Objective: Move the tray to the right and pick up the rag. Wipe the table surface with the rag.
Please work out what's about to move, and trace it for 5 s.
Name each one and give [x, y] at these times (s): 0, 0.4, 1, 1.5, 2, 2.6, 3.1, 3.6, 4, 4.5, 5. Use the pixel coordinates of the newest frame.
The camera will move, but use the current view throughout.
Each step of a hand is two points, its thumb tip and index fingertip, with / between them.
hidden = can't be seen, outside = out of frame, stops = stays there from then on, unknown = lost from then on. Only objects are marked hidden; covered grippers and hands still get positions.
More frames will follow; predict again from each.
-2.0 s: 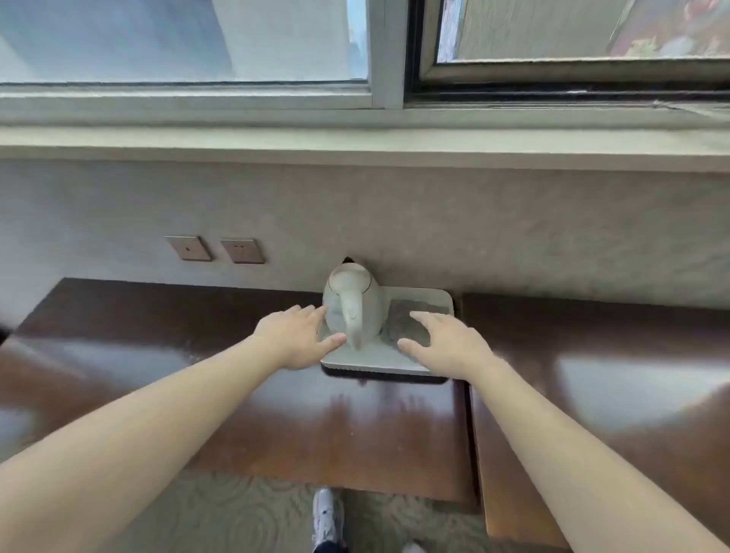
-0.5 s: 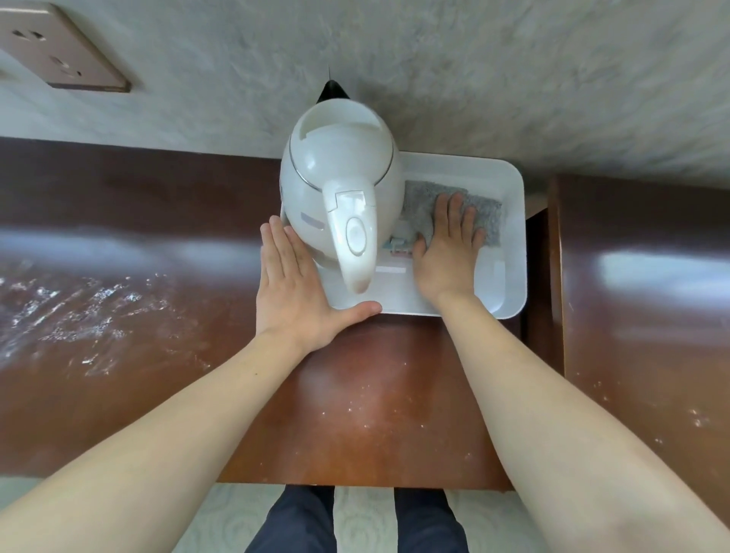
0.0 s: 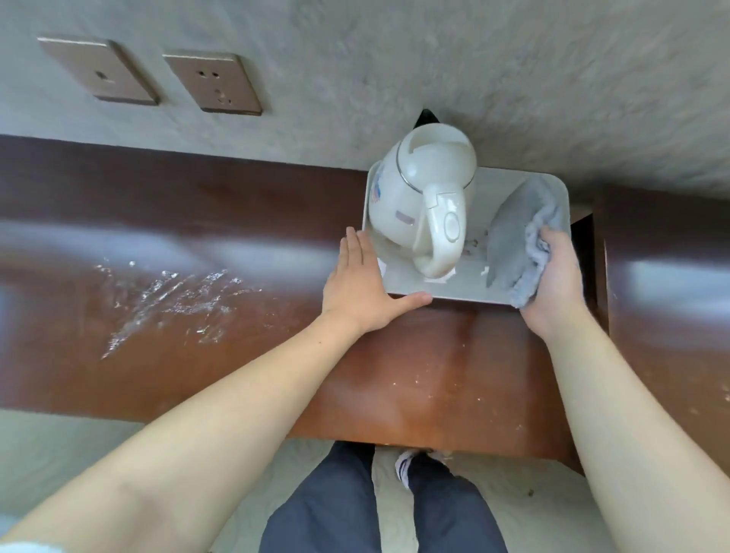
gray rag: [521, 239] [539, 276] [379, 369] [255, 324] [289, 268] [237, 260] [189, 327] [203, 208] [161, 243] [183, 231] [130, 182]
left hand: [430, 296]/[358, 230] [348, 355]/[302, 300] [190, 454]/[149, 381] [42, 355]/[46, 309] [93, 286]/[71, 254] [91, 283]/[66, 252] [96, 285]/[68, 253] stops
right hand: [533, 227]/[511, 224] [587, 258]/[537, 237] [410, 344]/[371, 327] [272, 316]/[247, 320] [270, 256]/[303, 238] [209, 266]/[232, 233] [161, 340]/[188, 300] [173, 217]/[193, 185] [137, 260]/[145, 221] [150, 242]/[187, 207] [98, 195]/[120, 159]

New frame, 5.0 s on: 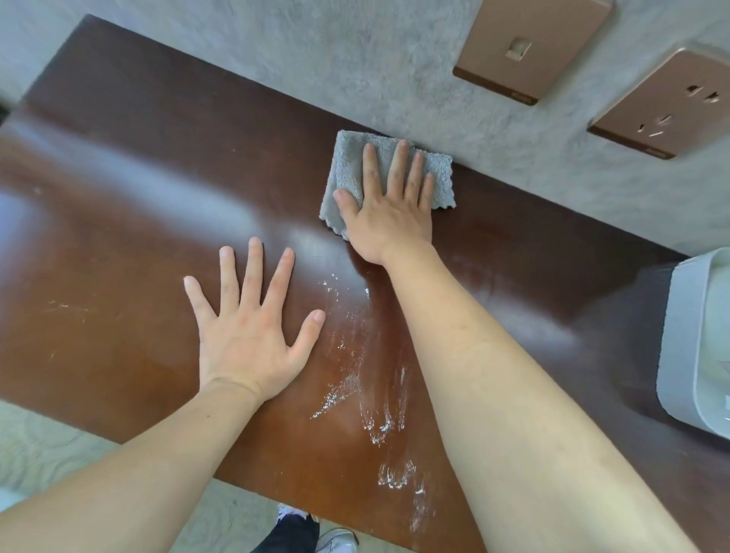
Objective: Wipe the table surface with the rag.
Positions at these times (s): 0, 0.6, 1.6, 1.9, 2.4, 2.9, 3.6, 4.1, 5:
gray rag: [384, 180] [415, 193] [319, 161] [368, 244] [308, 158] [409, 320] [256, 166] [312, 152] [413, 259]
right hand: [344, 186]/[377, 146] [373, 184]/[414, 158] [290, 179]/[290, 134] [338, 263]/[340, 214] [277, 172]/[282, 129] [376, 330]/[398, 283] [221, 185]/[225, 139] [289, 165]/[287, 123] [364, 266]/[400, 225]

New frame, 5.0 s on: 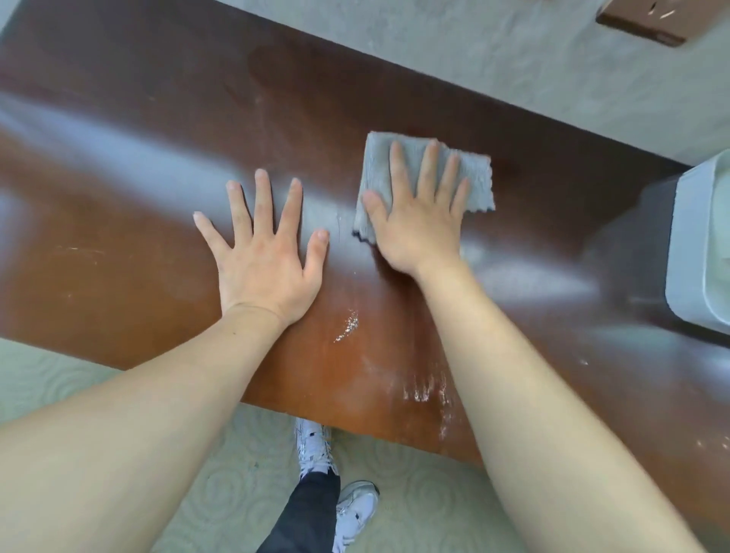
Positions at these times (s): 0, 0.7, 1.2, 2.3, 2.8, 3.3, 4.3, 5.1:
gray rag: [421, 182] [387, 347] [361, 109] [345, 195] [239, 66] [340, 118] [447, 263] [443, 395]
left hand: [317, 226]/[291, 182] [290, 259]/[259, 211] [287, 258]/[251, 209] [286, 259]/[237, 218] [285, 263]/[236, 220] [285, 260]/[237, 218] stops
right hand: [373, 192]/[405, 149] [340, 356]/[381, 303] [317, 114]/[337, 72] [319, 230]/[308, 177] [201, 88]/[192, 43] [300, 140]/[299, 89] [405, 273]/[428, 222] [401, 418]/[411, 357]

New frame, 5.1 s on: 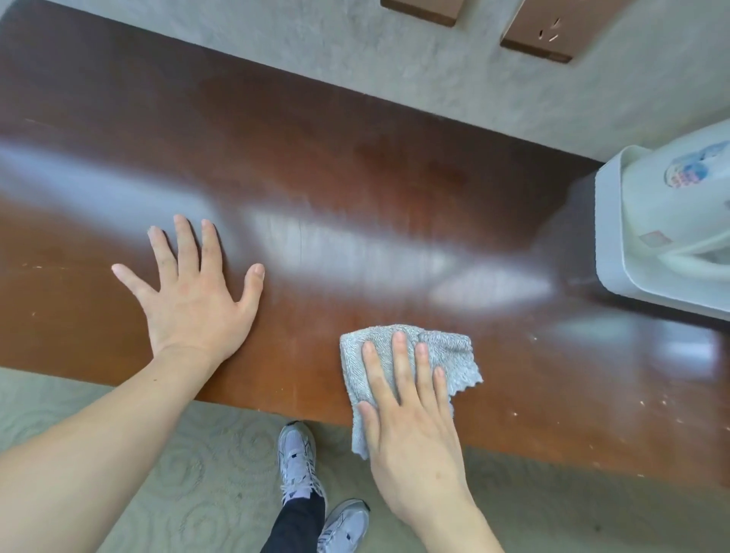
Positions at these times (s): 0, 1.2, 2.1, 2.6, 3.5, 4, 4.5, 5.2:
gray rag: [405, 376] [517, 297] [550, 195] [543, 330] [522, 245] [517, 276] [541, 303] [626, 337]
left hand: [254, 264]/[202, 227] [436, 320]/[412, 250] [460, 304]/[431, 247] [457, 302]/[429, 247] [452, 304]/[425, 251] [454, 304]/[427, 248] [456, 305]/[426, 249] [546, 343]/[522, 284]
right hand: [367, 402]/[374, 345] [480, 295]/[503, 259] [516, 197]/[540, 170] [498, 335]/[520, 293] [481, 248]/[497, 209] [477, 287]/[488, 244] [500, 306]/[520, 268] [590, 328]/[609, 295]

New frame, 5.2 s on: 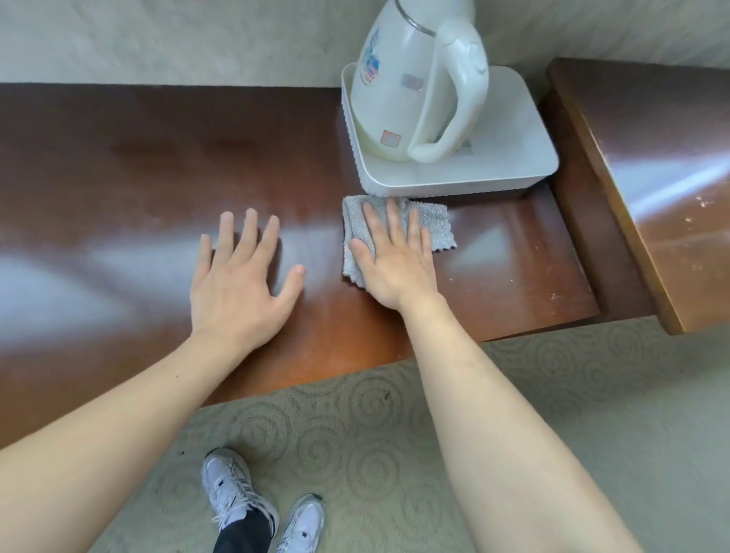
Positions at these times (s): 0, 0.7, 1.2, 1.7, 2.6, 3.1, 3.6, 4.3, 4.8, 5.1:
gray rag: [395, 235] [549, 248] [524, 283] [437, 280] [525, 227] [453, 252] [430, 261] [413, 290] [419, 299] [457, 247]
left hand: [297, 265]/[271, 219] [364, 286]/[321, 230] stops
right hand: [358, 238]/[371, 203] [522, 241]/[541, 221] [496, 279]/[515, 252] [397, 294]/[419, 253] [494, 215]/[524, 204] [423, 263]/[439, 230] [396, 276]/[414, 238] [378, 300]/[392, 266] [388, 310]/[403, 274] [433, 253]/[451, 224]

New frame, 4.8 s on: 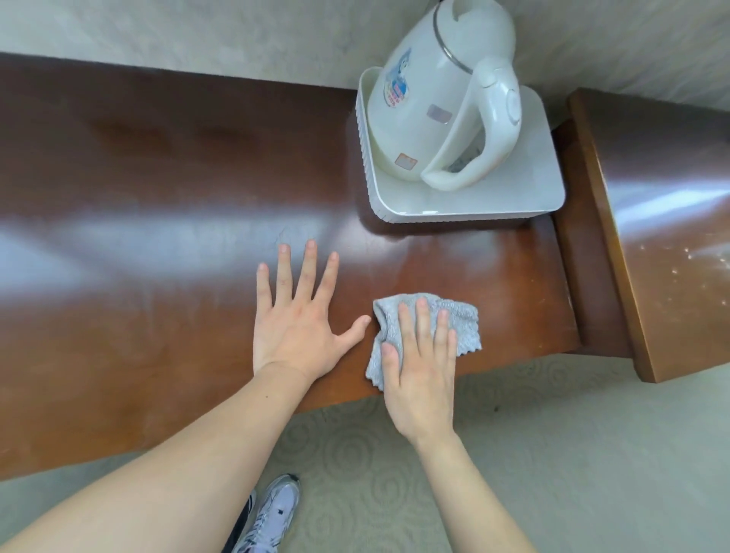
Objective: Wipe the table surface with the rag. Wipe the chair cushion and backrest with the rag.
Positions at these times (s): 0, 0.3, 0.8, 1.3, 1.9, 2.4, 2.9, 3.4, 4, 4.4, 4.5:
gray rag: [422, 333] [462, 279] [438, 334] [311, 426] hidden hidden outside outside outside outside outside
left hand: [365, 312]/[329, 253] [365, 314]/[328, 254] [353, 316]/[328, 258] [252, 546]/[189, 392] unknown
right hand: [391, 342]/[408, 304] [438, 283]/[457, 253] [448, 316]/[432, 325] [325, 379]/[299, 415] unknown

